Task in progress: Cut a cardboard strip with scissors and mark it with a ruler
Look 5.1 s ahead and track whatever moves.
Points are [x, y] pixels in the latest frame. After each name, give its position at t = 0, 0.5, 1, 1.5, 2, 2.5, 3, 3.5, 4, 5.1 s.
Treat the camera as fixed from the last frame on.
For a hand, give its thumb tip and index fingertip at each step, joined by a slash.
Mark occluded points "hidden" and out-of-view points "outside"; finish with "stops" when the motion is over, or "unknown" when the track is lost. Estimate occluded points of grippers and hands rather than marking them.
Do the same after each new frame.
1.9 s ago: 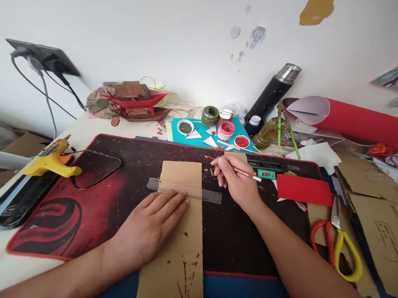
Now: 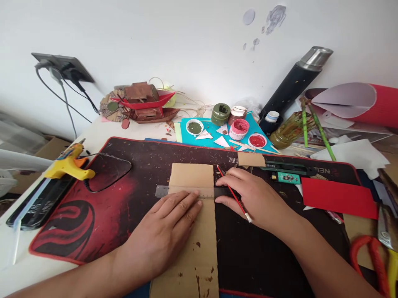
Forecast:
clear plastic ruler: [193, 192] [194, 192] [194, 192] [194, 192] [195, 189] [196, 192] [196, 193] [196, 189] [187, 181] [193, 221]
red pencil with eraser: [234, 194] [234, 194] [234, 194] [234, 194] [234, 198] [229, 199] [231, 201] [248, 183] [246, 179] [230, 221]
left hand: [187, 220]/[203, 204] [189, 219]/[202, 202] [188, 220]/[202, 202] [189, 220]/[203, 202] [189, 219]/[202, 206] [188, 214]/[199, 196] [183, 210]/[196, 194] [176, 190]/[175, 185] [169, 184]/[166, 157] [189, 238]/[207, 225]
right hand: [218, 196]/[218, 188] [219, 196]/[217, 188] [218, 195]/[218, 188] [219, 196]/[218, 188] [219, 197]/[223, 193] [216, 194]/[219, 195] [216, 193]/[219, 196] [221, 187]/[220, 190] [220, 182]/[221, 186] [195, 225]/[200, 231]

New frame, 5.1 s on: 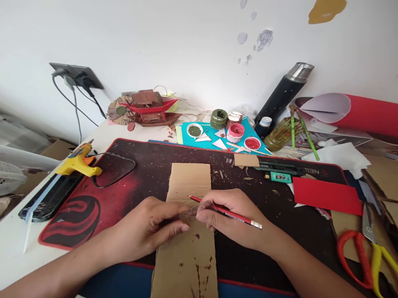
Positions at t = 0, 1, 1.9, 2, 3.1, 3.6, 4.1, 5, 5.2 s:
clear plastic ruler: [192, 212] [189, 189] stops
red pencil with eraser: [225, 212] [229, 189] [231, 192] [231, 192] [233, 195] stops
left hand: [188, 227]/[205, 216] [180, 185]/[186, 180] [189, 209]/[197, 197] stops
right hand: [194, 214]/[198, 221] [213, 187]/[213, 180] [218, 195]/[219, 188] stops

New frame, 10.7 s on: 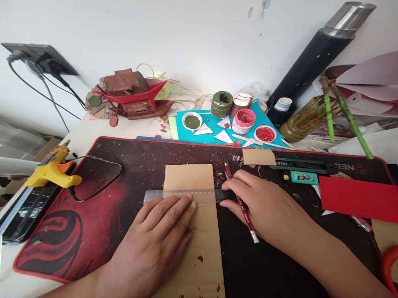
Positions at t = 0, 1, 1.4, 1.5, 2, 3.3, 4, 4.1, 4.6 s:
red pencil with eraser: [241, 202] [240, 202] [240, 202] [240, 202] [239, 202] [240, 202] [240, 202] [240, 202] [257, 203]
right hand: [226, 198]/[227, 195] [227, 198]/[226, 195] [227, 198]/[226, 194] [227, 198]/[226, 194] [227, 199]/[226, 195] [227, 198]/[226, 193] [226, 199]/[226, 194] [226, 198]/[225, 194] [232, 185]/[222, 187]

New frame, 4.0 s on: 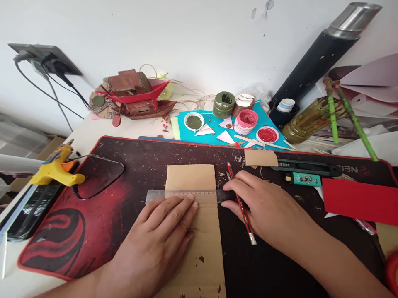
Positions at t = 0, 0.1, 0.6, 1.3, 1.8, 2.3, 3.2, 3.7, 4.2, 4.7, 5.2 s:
clear plastic ruler: [190, 197] [190, 197] [191, 197] [192, 196] [186, 197] [185, 196] [188, 199] [189, 197] [185, 217] stops
red pencil with eraser: [241, 203] [241, 203] [259, 204] [213, 178] [197, 179] [193, 179] [226, 185] [275, 187] [258, 187] [246, 197] [243, 197]
left hand: [189, 226]/[200, 205] [189, 225]/[198, 204] [190, 226]/[199, 205] [193, 227]/[200, 207] [191, 229]/[200, 207] [192, 229]/[199, 205] [188, 226]/[200, 205] [190, 227]/[199, 205] [184, 233]/[199, 224] [186, 232]/[201, 222] [187, 231]/[202, 222]
right hand: [228, 199]/[228, 195] [228, 199]/[227, 194] [234, 186]/[224, 188] [182, 169]/[185, 191] [169, 175]/[174, 192] [167, 177]/[169, 192] [201, 181]/[202, 197] [251, 173]/[245, 192] [237, 170]/[229, 191] [220, 185]/[214, 197] [218, 185]/[212, 197]

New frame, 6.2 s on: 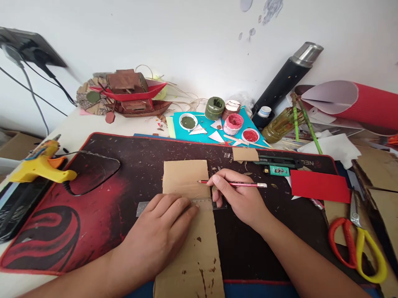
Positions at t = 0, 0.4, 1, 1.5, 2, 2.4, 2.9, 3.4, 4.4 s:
red pencil with eraser: [232, 183] [229, 177] [214, 185] [214, 184] [214, 184] [208, 190] [202, 192] [201, 191] [212, 185]
left hand: [186, 217]/[197, 210] [187, 218]/[198, 209] [186, 219]/[199, 206] [187, 221]/[198, 208] [186, 220]/[199, 207] [186, 224]/[199, 206] stops
right hand: [211, 174]/[208, 187] [212, 164]/[204, 181] [195, 177]/[190, 189] [194, 176]/[190, 188] [194, 176]/[191, 189] [192, 184]/[180, 191] [184, 191]/[180, 194] [185, 187]/[179, 194] [197, 177]/[191, 186]

